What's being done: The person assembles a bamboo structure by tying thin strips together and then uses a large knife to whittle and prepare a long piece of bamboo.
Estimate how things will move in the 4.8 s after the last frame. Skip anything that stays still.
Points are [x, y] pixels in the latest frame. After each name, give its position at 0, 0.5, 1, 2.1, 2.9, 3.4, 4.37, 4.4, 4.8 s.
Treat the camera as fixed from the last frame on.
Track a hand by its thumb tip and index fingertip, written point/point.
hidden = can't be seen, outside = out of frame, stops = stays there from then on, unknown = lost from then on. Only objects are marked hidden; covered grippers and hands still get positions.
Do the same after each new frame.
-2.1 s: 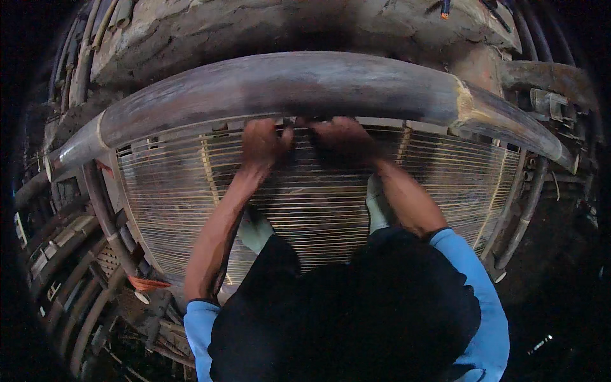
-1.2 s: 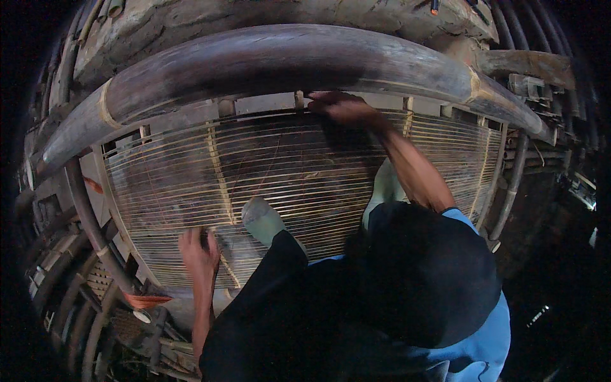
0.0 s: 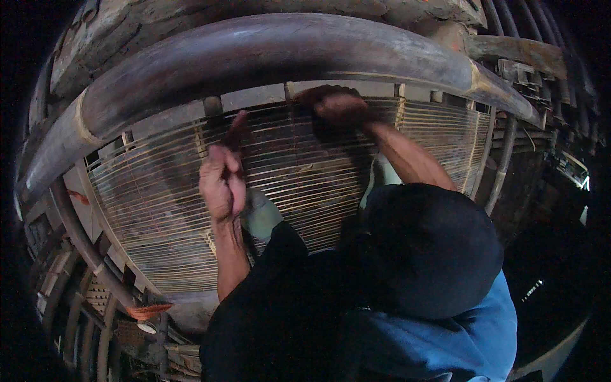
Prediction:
thin reddish tying string: [264, 127] [264, 167] hidden hidden hidden hidden hidden hidden hidden
left hand: [213, 148]/[232, 165] [221, 171]/[241, 197] [177, 173]/[173, 170] [106, 157]/[102, 155] [112, 146]/[99, 147] [114, 158]/[101, 160] [105, 163]/[100, 160] [106, 163]/[101, 161] [105, 154]/[104, 161]
right hand: [317, 104]/[302, 100] [270, 169]/[274, 153] [306, 194]/[305, 182] [210, 169]/[205, 154] [177, 123]/[173, 114] [152, 149]/[160, 137] [121, 155]/[120, 147] [120, 155]/[120, 148] [132, 146]/[130, 142]

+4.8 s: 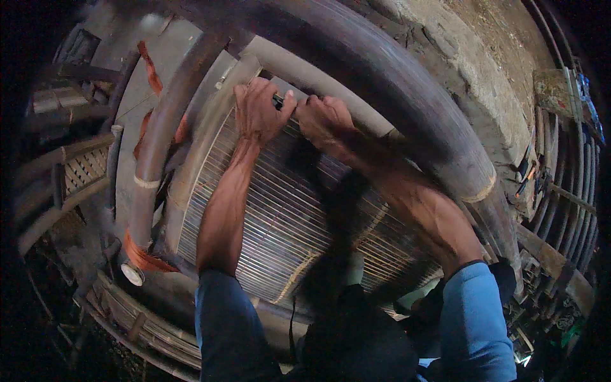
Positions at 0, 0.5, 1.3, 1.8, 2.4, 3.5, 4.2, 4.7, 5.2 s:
thin reddish tying string: hidden hidden hidden hidden [301, 148] [321, 134] [320, 130] [326, 136] [305, 155]
left hand: [291, 92]/[279, 94] [292, 96]/[277, 97] [283, 99]/[275, 101] [299, 110]/[290, 92] [304, 130]/[296, 126] [320, 105]/[312, 102] [319, 106]/[306, 108] [298, 124]/[299, 118] [256, 150]/[246, 123]
right hand: [310, 116]/[309, 110] [316, 124]/[308, 111] [299, 118]/[300, 113] [362, 159]/[361, 152] [350, 142]/[347, 148] [330, 131]/[326, 125] [330, 118]/[338, 121] [363, 163]/[364, 156] [369, 173]/[373, 156]

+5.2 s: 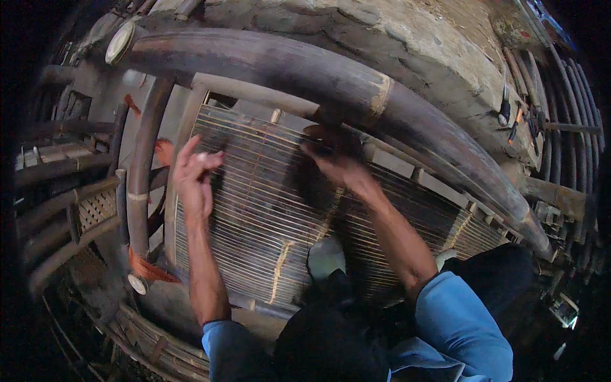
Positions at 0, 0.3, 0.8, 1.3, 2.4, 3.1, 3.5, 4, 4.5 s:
long thin bamboo strip: hidden hidden hidden hidden [536, 265] [486, 254] [449, 219] [395, 176] [390, 181]
thin reddish tying string: [250, 151] [224, 165] [247, 178] hidden hidden hidden hidden hidden hidden
left hand: [205, 154]/[198, 137] [144, 214]/[137, 199] [181, 233]/[203, 241] [145, 165]/[124, 163] [381, 89]/[379, 65] [484, 270]/[492, 249] [405, 194]/[410, 185] [264, 123]/[241, 108] [154, 166]/[156, 161]
right hand: [302, 147]/[307, 134] [316, 146]/[318, 136] [320, 141]/[325, 145] [342, 176]/[341, 167] [541, 271]/[534, 260] [459, 266]/[453, 255] [479, 257]/[496, 242] [484, 241]/[486, 244] [488, 238]/[487, 239]

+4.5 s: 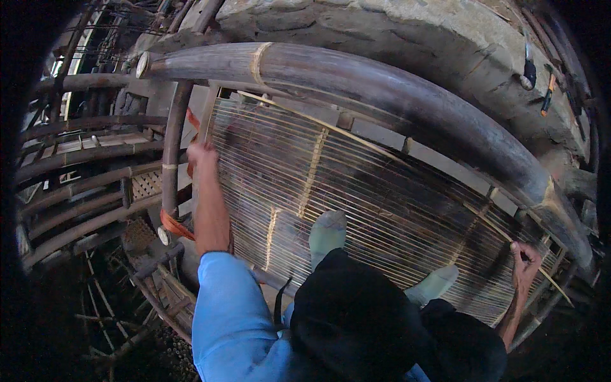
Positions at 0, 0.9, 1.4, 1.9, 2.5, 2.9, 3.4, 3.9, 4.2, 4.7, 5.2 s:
long thin bamboo strip: [401, 160] [406, 160] [406, 155] [399, 151] [428, 162] [423, 161] [425, 162] [398, 152] [410, 152] [418, 140] [400, 147]
left hand: [196, 139]/[199, 136] [316, 123]/[301, 107] [312, 121]/[297, 107] [308, 125]/[301, 101] [422, 162]/[427, 150] [407, 160]/[410, 152] [404, 170]/[408, 162] [349, 126]/[344, 117] [353, 125]/[348, 118] [303, 114]/[298, 106] [247, 97]/[239, 88]
right hand: [516, 243]/[517, 245] [488, 211]/[493, 213] [489, 201]/[494, 203] [462, 187]/[471, 184] [543, 241]/[555, 245] [544, 244]/[551, 248] [540, 250]/[549, 252] [526, 233]/[539, 229] [513, 218]/[516, 219] [515, 219]/[523, 215] [407, 212]/[414, 195]

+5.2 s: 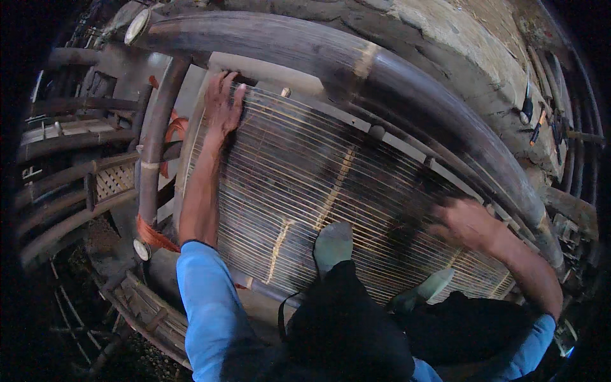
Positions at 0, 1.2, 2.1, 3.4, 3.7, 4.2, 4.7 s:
thin reddish tying string: [264, 129] [272, 116] [237, 154] [274, 102] [289, 105] [286, 104] [266, 107]
left hand: [244, 87]/[234, 74] [263, 124]/[257, 121] [163, 210]/[158, 206] [262, 76]/[248, 63] [286, 88]/[265, 73] [287, 80]/[278, 71] [279, 112]/[286, 79]
right hand: [434, 231]/[435, 213] [315, 138]/[321, 118] [281, 134]/[285, 129] [289, 114]/[300, 99] [279, 115]/[295, 99] [282, 110]/[287, 97] [275, 110]/[274, 103]

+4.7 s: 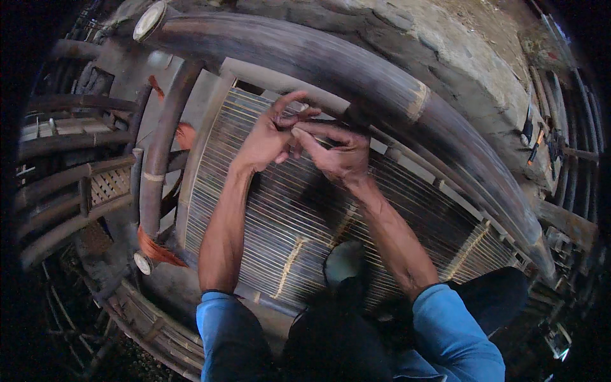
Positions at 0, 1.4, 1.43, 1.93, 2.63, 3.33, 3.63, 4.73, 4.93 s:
thin reddish tying string: hidden hidden hidden hidden [405, 180] [394, 162] [400, 171] [423, 210] [426, 208]
left hand: [300, 135]/[307, 99] [164, 161]/[169, 164] [166, 161]/[164, 163] [409, 191]/[397, 185] [387, 173]/[372, 179] [393, 148]/[385, 138] [389, 150]/[386, 143] [432, 191]/[431, 183] [433, 193]/[435, 185]
right hand: [300, 134]/[300, 127] [425, 181]/[422, 178] [435, 185]/[432, 182] [449, 196]/[451, 194] [418, 208]/[415, 197] [409, 165]/[407, 160] [415, 162]/[415, 152] [446, 191]/[448, 185] [445, 196]/[447, 185]

